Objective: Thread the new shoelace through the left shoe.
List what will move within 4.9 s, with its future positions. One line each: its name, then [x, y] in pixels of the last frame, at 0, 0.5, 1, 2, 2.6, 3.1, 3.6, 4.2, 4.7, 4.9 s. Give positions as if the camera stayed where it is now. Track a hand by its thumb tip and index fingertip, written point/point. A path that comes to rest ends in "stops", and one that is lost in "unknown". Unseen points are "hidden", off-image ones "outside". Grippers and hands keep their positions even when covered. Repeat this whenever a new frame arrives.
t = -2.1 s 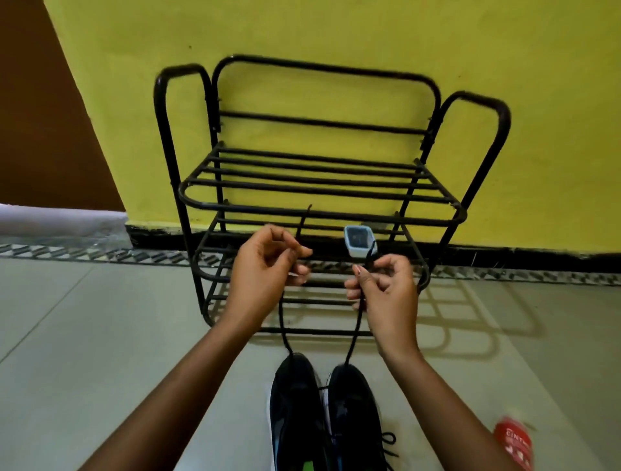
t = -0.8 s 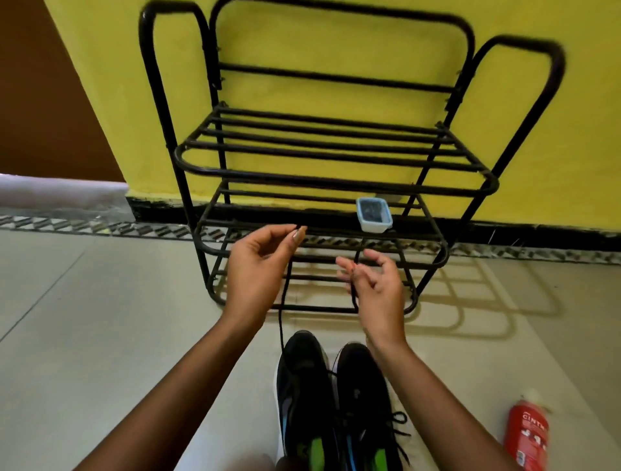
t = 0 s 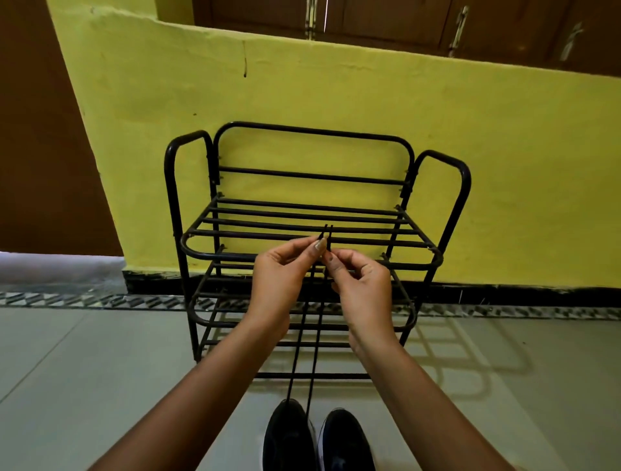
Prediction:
black shoelace: [309, 320] [290, 334] [257, 425] [246, 439] stops
left hand: [320, 244]/[326, 238] [304, 242]/[310, 237] [292, 359]/[297, 337] [272, 453]/[275, 437] [277, 460]/[282, 441] [277, 461]/[283, 436] [275, 455]/[280, 436] [163, 454]/[170, 446] [271, 457]/[274, 452] [245, 439]/[250, 442]
right hand: [325, 252]/[320, 244] [328, 255]/[324, 252] [294, 356]/[290, 363] [300, 444]/[293, 447] [293, 455]/[284, 457] [292, 449]/[284, 449] [289, 448]/[287, 445] [288, 460]/[296, 464] [290, 468]/[295, 462] [288, 466]/[296, 459]

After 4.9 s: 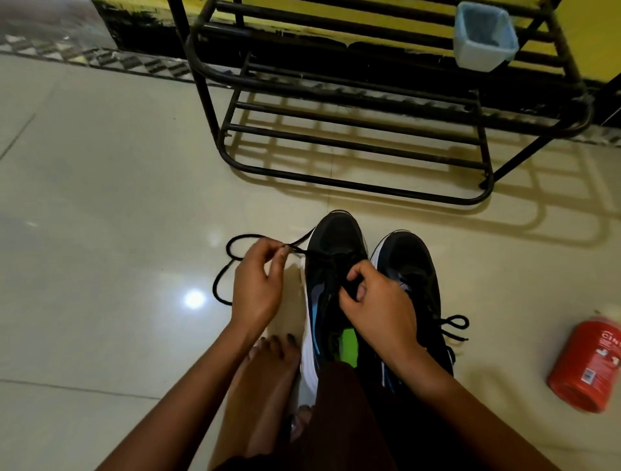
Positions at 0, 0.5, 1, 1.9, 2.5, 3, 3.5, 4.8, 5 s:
black shoelace: [289, 248] [287, 250] [304, 254] [301, 267] [264, 273] [339, 269] [346, 271] [269, 281] [268, 278]
left hand: [284, 248]/[291, 252] [269, 248]/[280, 255] [302, 249]/[302, 246] [241, 232]/[271, 218] [353, 283]/[366, 253] [337, 261]/[340, 255] [342, 259]/[343, 259] [342, 261]/[345, 265] [345, 271]/[346, 269]
right hand: [337, 283]/[348, 278] [333, 281]/[346, 274] [339, 282]/[346, 279] [376, 259]/[371, 275] [339, 274]/[355, 284] [338, 282]/[350, 277] [364, 276]/[354, 262] [364, 276]/[349, 268] [365, 275]/[349, 264]

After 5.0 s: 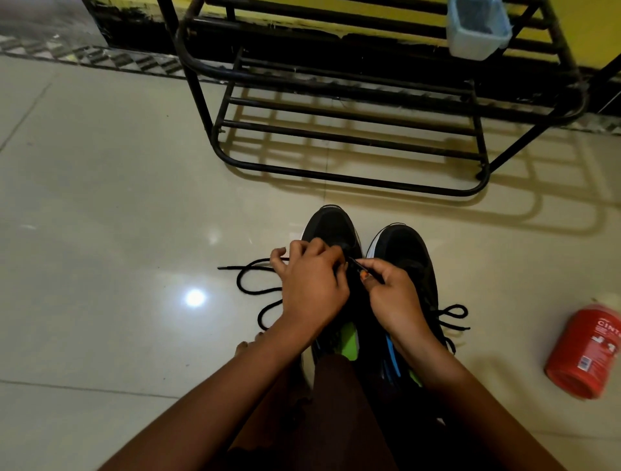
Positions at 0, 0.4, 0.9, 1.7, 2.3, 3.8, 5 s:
black shoelace: [264, 274] [269, 273] [274, 270] [269, 273] [268, 271] [315, 251] [341, 263]
left hand: [341, 265]/[342, 263] [345, 255]/[346, 251] [361, 246]/[353, 241] [343, 256]/[343, 257] [345, 259]/[347, 257] [350, 284]/[292, 233] [311, 268]/[314, 269]
right hand: [361, 269]/[345, 258] [366, 270]/[355, 251] [371, 276]/[352, 253] [362, 269]/[349, 259] [366, 271]/[354, 258] [361, 261]/[357, 240] [387, 263]/[375, 265]

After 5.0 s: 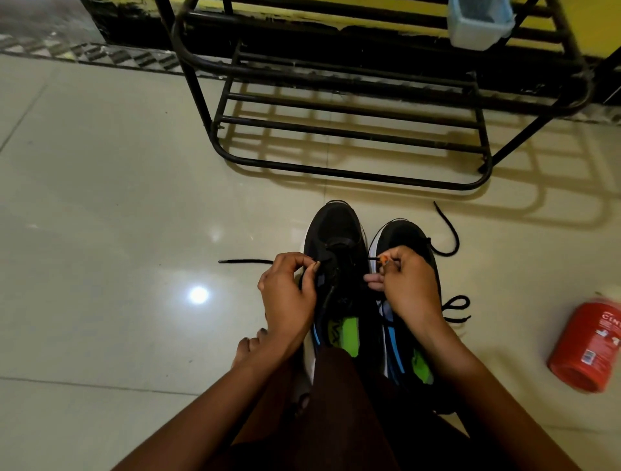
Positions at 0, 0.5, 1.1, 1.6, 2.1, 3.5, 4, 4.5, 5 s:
black shoelace: [342, 258] [359, 259] [342, 251] [316, 246] [336, 268] [332, 268] [333, 264] [291, 269] [319, 267]
left hand: [312, 263]/[315, 265] [356, 264]/[348, 253] [339, 248]/[351, 263] [238, 218]/[255, 232] [336, 265]/[346, 257] [332, 294]/[333, 253] [324, 259]/[330, 261] [161, 239]/[171, 231] [321, 268]/[321, 268]
right hand: [389, 258]/[376, 260] [378, 242]/[370, 237] [410, 227]/[409, 223] [420, 248]/[415, 247] [338, 275]/[328, 259] [340, 268]/[334, 267] [336, 269]/[337, 256] [347, 294]/[367, 302] [346, 296]/[364, 300]

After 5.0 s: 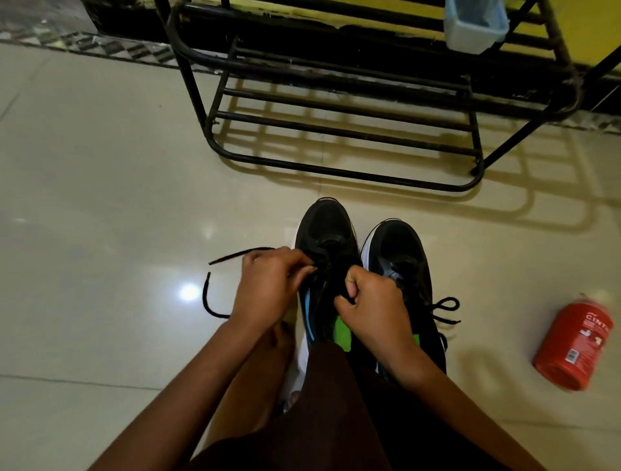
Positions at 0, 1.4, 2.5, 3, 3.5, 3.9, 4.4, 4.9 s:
black shoelace: [312, 264] [298, 232] [303, 240] [303, 274] [304, 281] [323, 282] [333, 270] [345, 269]
left hand: [315, 265]/[314, 265] [267, 200]/[283, 187] [286, 240]/[296, 224] [242, 225]/[260, 213] [241, 233]/[263, 228] [317, 269]/[316, 227] [335, 256]/[339, 248] [342, 256]/[343, 253]
right hand: [338, 294]/[356, 298] [317, 268]/[315, 242] [329, 286]/[324, 255] [366, 278]/[359, 286] [381, 286]/[372, 283] [353, 287]/[373, 290] [337, 285]/[342, 265] [352, 273]/[344, 260]

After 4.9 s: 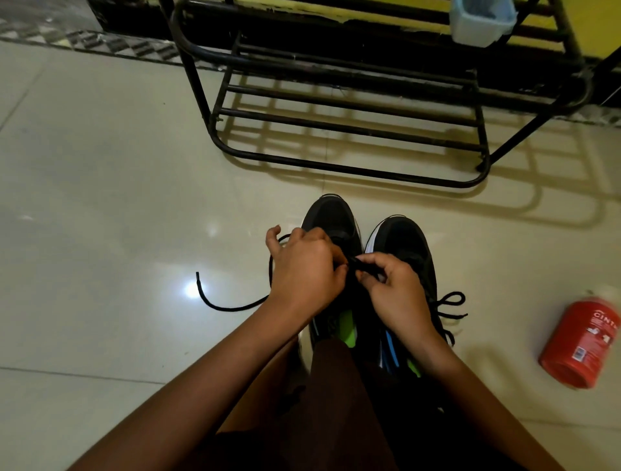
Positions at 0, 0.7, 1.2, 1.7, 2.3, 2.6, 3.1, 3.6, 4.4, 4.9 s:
black shoelace: [349, 266] [346, 263] [353, 257] [345, 261] [349, 258] [341, 265] [343, 264] [344, 271] [335, 271] [334, 269]
left hand: [346, 253]/[347, 250] [343, 258]/[345, 255] [347, 262]/[320, 221] [349, 275]/[296, 231] [333, 258]/[328, 266] [313, 260]/[316, 266] [319, 256]/[321, 251] [339, 265]/[341, 265] [333, 285]/[331, 261] [330, 277]/[337, 258]
right hand: [356, 270]/[349, 257] [349, 258]/[345, 263] [385, 244]/[379, 245] [398, 232]/[394, 221] [384, 251]/[384, 226] [370, 264]/[360, 264] [389, 261]/[370, 239] [346, 271]/[342, 265] [342, 267]/[338, 272] [338, 266]/[330, 265]

